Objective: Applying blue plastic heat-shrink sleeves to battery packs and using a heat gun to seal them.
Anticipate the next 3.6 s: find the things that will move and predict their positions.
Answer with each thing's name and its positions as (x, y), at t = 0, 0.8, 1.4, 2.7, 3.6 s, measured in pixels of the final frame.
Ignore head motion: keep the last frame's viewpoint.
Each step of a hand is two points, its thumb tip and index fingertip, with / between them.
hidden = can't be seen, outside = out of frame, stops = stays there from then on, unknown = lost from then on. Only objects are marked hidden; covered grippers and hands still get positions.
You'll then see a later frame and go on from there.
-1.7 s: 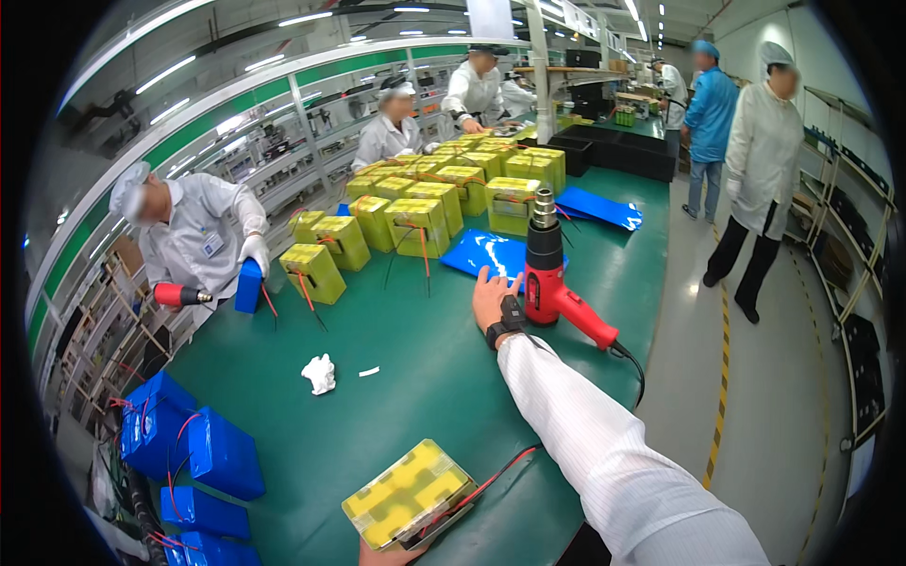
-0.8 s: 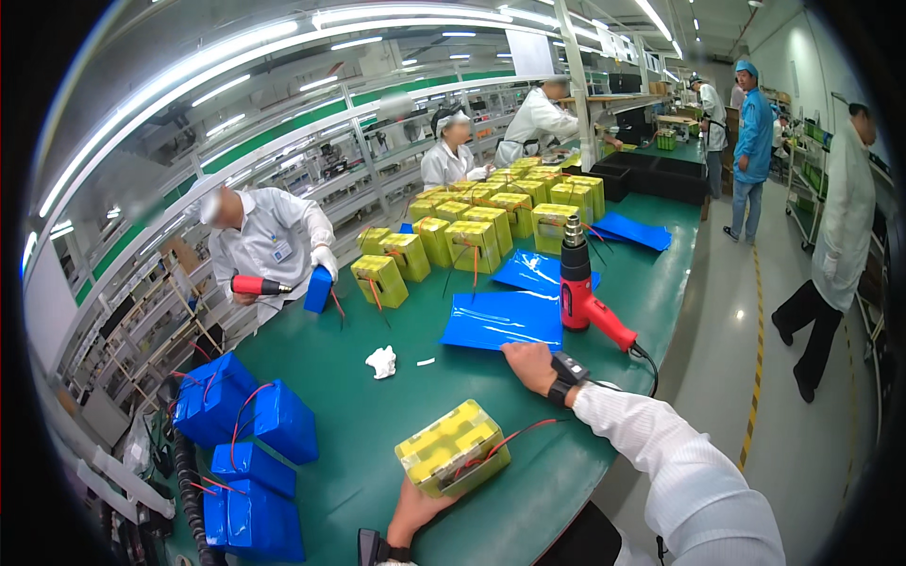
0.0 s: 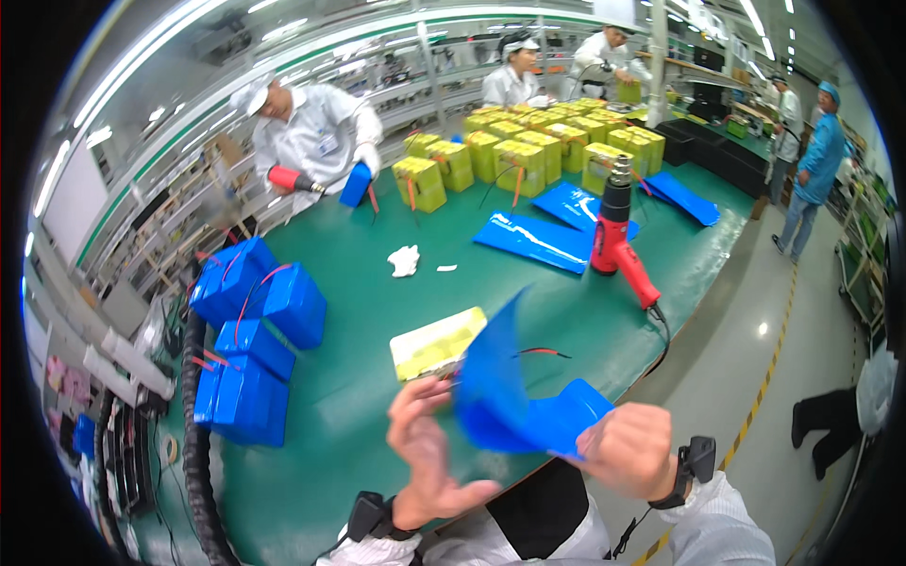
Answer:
yellow battery pack with red and black wires: (436, 348) (436, 348) (421, 340) (458, 465) (448, 442)
blue heat-shrink sleeve: (521, 396) (553, 403) (512, 378) (499, 417) (573, 389)
left hand: (503, 480)/(412, 400) (429, 418)/(357, 363) (458, 363)/(393, 323) (442, 401)/(417, 393) (466, 380)/(455, 343)
right hand: (576, 448)/(598, 451) (606, 404)/(590, 390) (549, 364)/(535, 342) (541, 400)/(524, 384) (614, 373)/(625, 344)

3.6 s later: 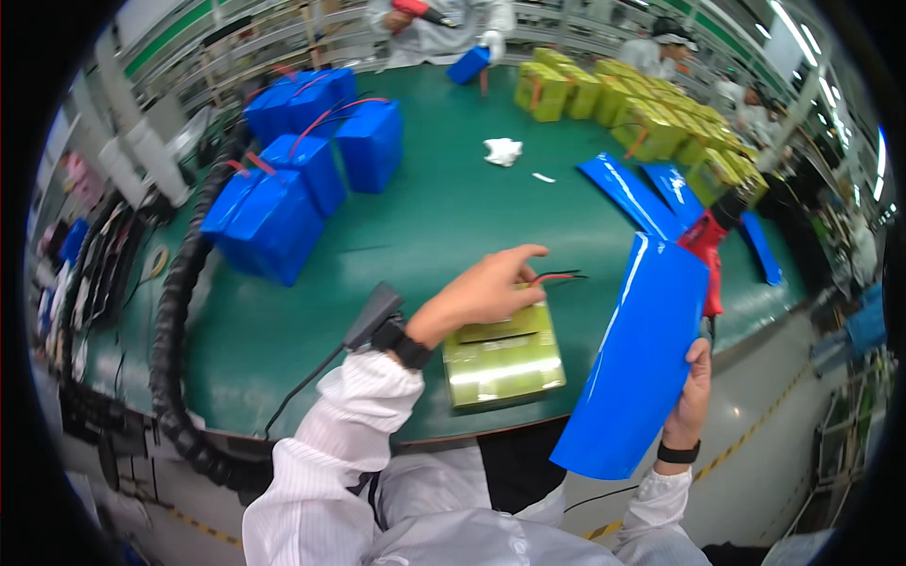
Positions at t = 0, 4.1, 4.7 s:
blue heat-shrink sleeve: (633, 357) (609, 263) (540, 290)
left hand: (545, 295)/(548, 253) (558, 186)/(582, 165) (488, 262)/(497, 250)
right hand: (676, 362)/(697, 341) (670, 252)/(679, 222) (580, 302)/(593, 268)

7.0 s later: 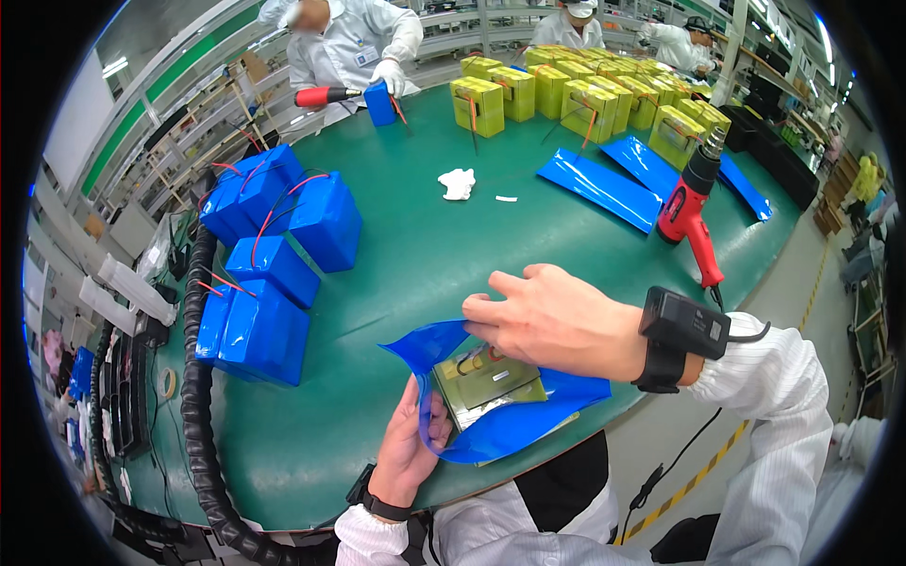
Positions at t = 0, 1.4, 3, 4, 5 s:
yellow battery pack with red and black wires: (491, 388) (491, 388) (491, 388) (505, 398) (534, 384)
blue heat-shrink sleeve: (495, 396) (507, 368) (515, 372) (514, 380) (530, 382)
left hand: (426, 400)/(425, 365) (433, 400)/(429, 370) (449, 418)/(450, 358) (502, 470)/(434, 348) (439, 370)/(432, 328)
right hand: (509, 338)/(492, 323) (530, 305)/(502, 314) (544, 468)/(516, 432) (587, 435)/(582, 417) (596, 360)/(583, 314)

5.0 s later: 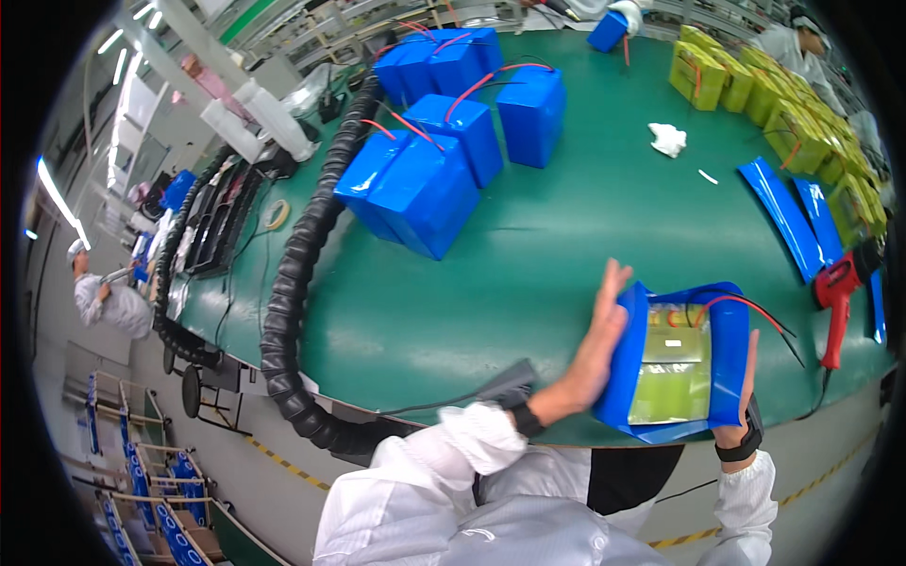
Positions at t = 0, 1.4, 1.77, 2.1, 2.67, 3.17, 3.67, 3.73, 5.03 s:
yellow battery pack with red and black wires: (674, 365) (675, 342) (696, 318) (680, 322) hidden hidden hidden hidden hidden
blue heat-shrink sleeve: (677, 361) (686, 319) (697, 326) (680, 331) (660, 317) (650, 300) (686, 308) (682, 308) (706, 324)
left hand: (616, 307)/(612, 262) (623, 256)/(641, 221) (649, 260)/(659, 216) (625, 263)/(650, 273) (602, 239)/(621, 276) (607, 239)/(629, 272) (613, 228)/(637, 265) (616, 230)/(641, 270) (630, 335)/(631, 342)
right hand: (733, 371)/(738, 322) (742, 313)/(737, 260) (767, 319)/(749, 270) (731, 308)/(711, 284) (719, 273)/(694, 266) (705, 267)/(679, 258) (742, 256)/(717, 272) (749, 256)/(726, 271) (752, 275)/(742, 268)

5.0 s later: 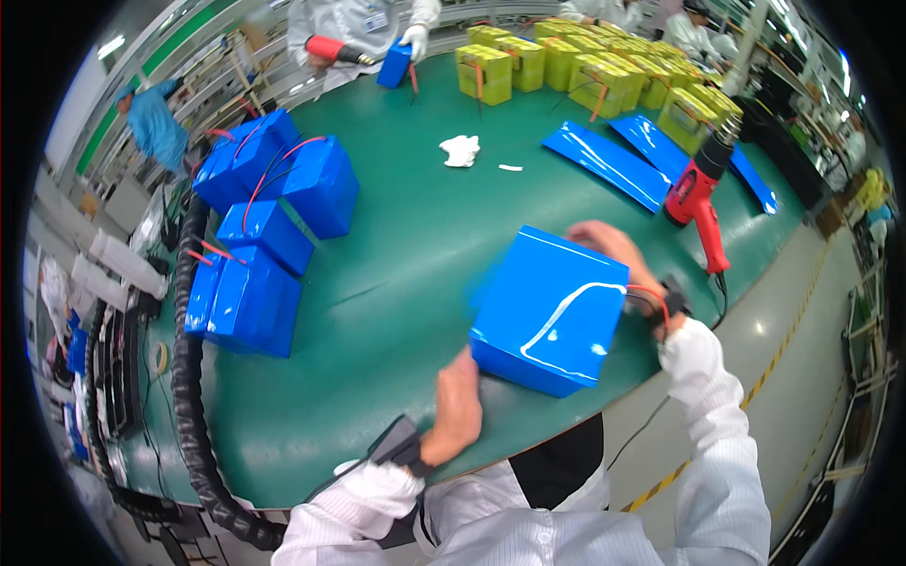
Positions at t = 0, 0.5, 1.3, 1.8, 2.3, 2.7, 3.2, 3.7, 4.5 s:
yellow battery pack with red and black wires: hidden (560, 337) (552, 337) (555, 339) (559, 341) (561, 342) (563, 334) (577, 333) (596, 333)
blue heat-shrink sleeve: (549, 308) (597, 320) (593, 319) (597, 289) (579, 295) (570, 291) (571, 285) (584, 287) (640, 314)
left hand: (467, 358)/(479, 359) (552, 421)/(533, 361) (525, 329)/(521, 293) (541, 352)/(529, 335) (540, 351)/(521, 342) (530, 347)/(518, 338) (534, 379)/(505, 272) (536, 359)/(524, 294) (562, 342)/(564, 298)
right hand: (583, 239)/(574, 236) (637, 394)/(634, 362) (604, 385)/(610, 352) (634, 312)/(635, 287) (604, 357)/(621, 318) (608, 347)/(625, 309) (616, 331)/(629, 295) (630, 292)/(642, 279) (661, 342)/(666, 319)

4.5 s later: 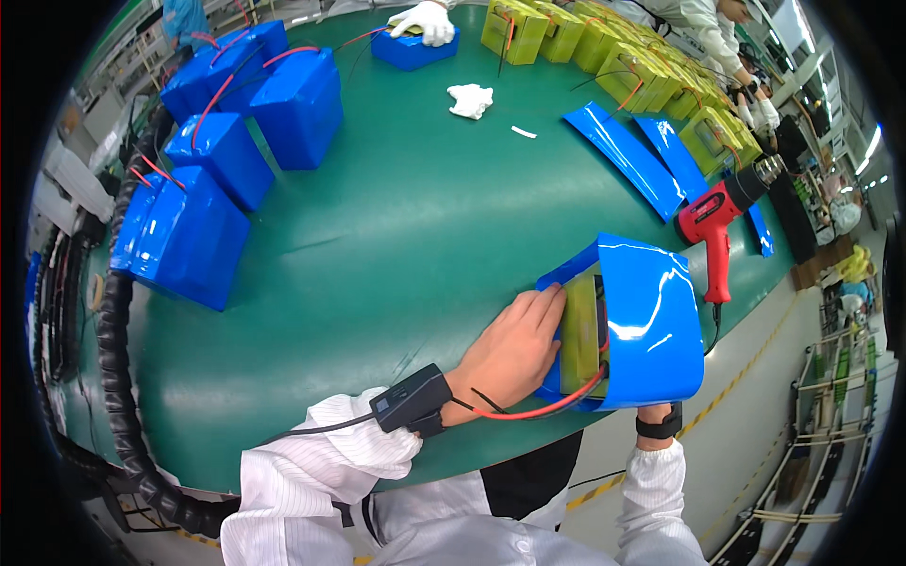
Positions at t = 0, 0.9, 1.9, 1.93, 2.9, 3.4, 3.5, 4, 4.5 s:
yellow battery pack with red and black wires: (583, 335) (603, 357) (611, 388) (609, 386) hidden hidden hidden hidden hidden
blue heat-shrink sleeve: (634, 325) (658, 355) (664, 385) (664, 383) (495, 297) (457, 271) (462, 276) (466, 274) (464, 265)
red heat gun: (713, 215) (713, 215) (713, 215) (713, 215) (713, 215) (713, 215) (713, 215) (704, 210) (719, 256)
left hand: (553, 343)/(566, 294) (556, 354)/(560, 302) (547, 398)/(555, 313) (546, 398)/(555, 313) (415, 379)/(424, 353) (421, 405)/(400, 347) (439, 397)/(415, 341) (461, 371)/(450, 355) (440, 359)/(431, 322)
right hand: (643, 356)/(651, 334) (651, 390)/(661, 366) (676, 280)/(681, 259) (675, 279)/(680, 258) (548, 371)/(545, 292) (647, 256)/(668, 238) (667, 254)/(696, 241) (708, 257)/(725, 235) (705, 311)/(738, 285)

